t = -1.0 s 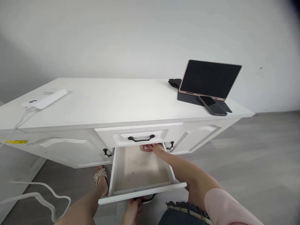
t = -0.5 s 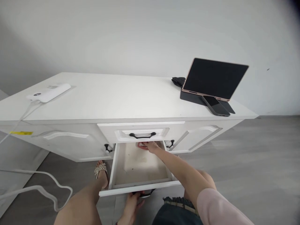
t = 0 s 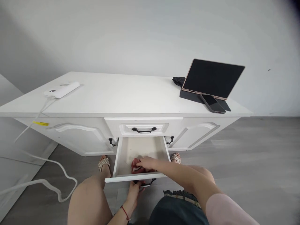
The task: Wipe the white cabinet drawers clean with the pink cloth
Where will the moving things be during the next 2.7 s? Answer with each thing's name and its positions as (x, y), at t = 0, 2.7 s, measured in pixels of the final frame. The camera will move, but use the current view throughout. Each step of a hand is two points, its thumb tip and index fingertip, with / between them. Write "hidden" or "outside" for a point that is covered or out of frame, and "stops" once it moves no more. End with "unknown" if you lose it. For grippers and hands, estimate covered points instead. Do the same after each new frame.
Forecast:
pink cloth: (138, 166) (148, 170)
right hand: (146, 171)/(136, 168) (153, 182)/(148, 169)

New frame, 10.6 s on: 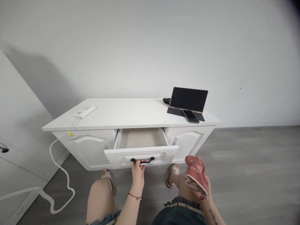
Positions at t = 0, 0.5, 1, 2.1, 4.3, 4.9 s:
pink cloth: (196, 174) hidden hidden (130, 142) (152, 155) (109, 161)
white drawer with black handle: (142, 152) (142, 161) (142, 163) (141, 163) (141, 161) (140, 159)
left hand: (141, 159)/(140, 161) (141, 172)/(138, 175) (141, 173)/(137, 174) (140, 173)/(139, 176) (140, 172)/(138, 173) unknown

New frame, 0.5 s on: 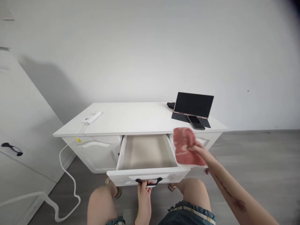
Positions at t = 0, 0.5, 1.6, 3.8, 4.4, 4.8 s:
pink cloth: hidden hidden (135, 147) (157, 162) (117, 170) (149, 166)

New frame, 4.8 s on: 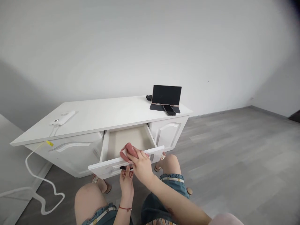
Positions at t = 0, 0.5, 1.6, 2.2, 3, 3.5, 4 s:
pink cloth: (129, 153) (164, 148) (111, 172) (153, 160) (134, 173) (102, 183) (120, 170)
left hand: (129, 165)/(128, 170) (129, 166)/(128, 168) (122, 173)/(123, 171) (128, 171)/(127, 170) (117, 179)/(118, 174) (92, 201)/(94, 198) (119, 177)/(118, 177)
right hand: (131, 162)/(126, 154) (163, 157)/(159, 148) (117, 180)/(116, 180) (156, 162)/(153, 162) (135, 176)/(134, 175) (104, 187)/(104, 184) (121, 175)/(122, 174)

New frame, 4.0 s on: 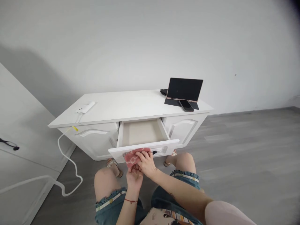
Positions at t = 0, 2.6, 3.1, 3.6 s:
pink cloth: (134, 158) (157, 169) (169, 161) (182, 153)
white drawer with black handle: (143, 144) (141, 127) stops
left hand: (134, 165)/(133, 164) (139, 130)/(138, 130) (136, 138)/(136, 137) (111, 161)/(111, 154)
right hand: (135, 163)/(136, 162) (159, 171)/(154, 162) unknown

